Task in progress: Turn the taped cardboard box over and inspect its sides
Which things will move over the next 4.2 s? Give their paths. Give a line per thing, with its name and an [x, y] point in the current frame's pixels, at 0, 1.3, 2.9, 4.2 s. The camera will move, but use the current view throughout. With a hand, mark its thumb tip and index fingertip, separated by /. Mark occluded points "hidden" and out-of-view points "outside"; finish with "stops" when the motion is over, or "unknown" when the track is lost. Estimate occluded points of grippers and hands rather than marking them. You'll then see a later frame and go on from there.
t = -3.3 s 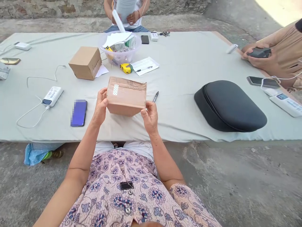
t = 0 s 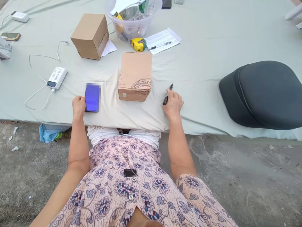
smartphone with blue-purple screen: [93, 98] [137, 108] [90, 99] [89, 99]
left hand: [83, 97]/[85, 99] [129, 110]/[125, 109] [81, 94]/[78, 94] [189, 149]/[189, 139]
right hand: [167, 100]/[166, 90] [136, 129]/[136, 122] [187, 90]/[187, 86] [185, 91]/[182, 88]

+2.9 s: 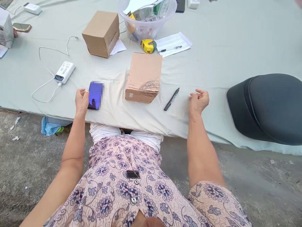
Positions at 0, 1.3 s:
left hand: [88, 90]/[85, 90] [194, 155]/[194, 144]

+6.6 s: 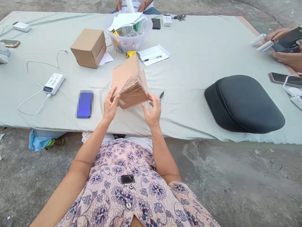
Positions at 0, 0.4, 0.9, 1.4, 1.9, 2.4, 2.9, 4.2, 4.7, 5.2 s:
taped cardboard box with scribbles: [130, 82] [132, 93] [128, 91] [123, 91] [121, 97] [121, 101] [127, 91] [113, 92] [128, 99] [123, 100]
right hand: [142, 103]/[146, 93] [151, 93]/[148, 85] [136, 102]/[149, 91] [144, 106]/[146, 96] [133, 120]/[144, 104] [127, 128]/[147, 89] [136, 109]/[148, 94] [140, 103]/[137, 100] [154, 101]/[150, 101] [143, 105]/[146, 99]

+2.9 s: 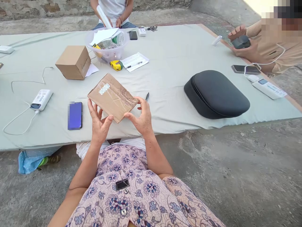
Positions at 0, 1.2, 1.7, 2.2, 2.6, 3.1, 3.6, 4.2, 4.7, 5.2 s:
taped cardboard box with scribbles: [112, 98] [101, 100] [116, 105] [111, 106] [110, 100] [117, 106] [115, 102] [120, 103] [114, 102] [115, 102]
left hand: [113, 117]/[89, 97] [88, 114]/[81, 102] unknown
right hand: [123, 113]/[132, 98] [128, 107]/[125, 104] [139, 103]/[136, 103] [130, 109]/[132, 102] [130, 112]/[130, 105] [133, 108]/[130, 100] [141, 100]/[140, 100] [125, 108]/[142, 100] [139, 103]/[136, 103] [140, 105]/[138, 103]

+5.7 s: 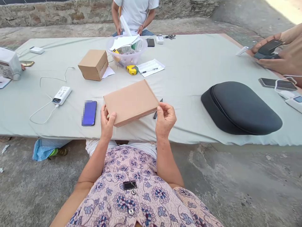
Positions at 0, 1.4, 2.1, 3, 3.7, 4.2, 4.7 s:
taped cardboard box with scribbles: [131, 103] [135, 108] [131, 110] [130, 110] [132, 106] [133, 105] [130, 95]
left hand: [114, 112]/[107, 103] [114, 111]/[112, 106] [114, 109]/[110, 102] [129, 112]/[108, 102] [113, 107]/[111, 102] [113, 112]/[111, 106] [124, 100]/[115, 87]
right hand: [158, 107]/[158, 105] [160, 103]/[161, 102] [145, 113]/[150, 100] [135, 111]/[148, 103] [152, 107]/[149, 101] [153, 106]/[150, 102] [136, 115]/[132, 120]

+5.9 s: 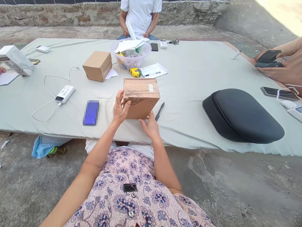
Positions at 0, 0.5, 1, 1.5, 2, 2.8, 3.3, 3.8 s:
black marker pen: [160, 112] [160, 112] [159, 112] [171, 118] [138, 119] [148, 128] [166, 113] [161, 113]
left hand: [131, 101]/[124, 89] [130, 101]/[123, 88] [132, 106]/[125, 90] [136, 110]/[126, 92] [134, 109]/[127, 91] [132, 115]/[122, 96] [88, 113]/[82, 113] [90, 114]/[92, 115]
right hand: [140, 120]/[147, 108] [140, 119]/[146, 108] [163, 113]/[159, 108] [169, 117]/[169, 115] [133, 119]/[133, 116] [145, 124]/[143, 123] [161, 117]/[165, 109] [164, 121]/[160, 112]

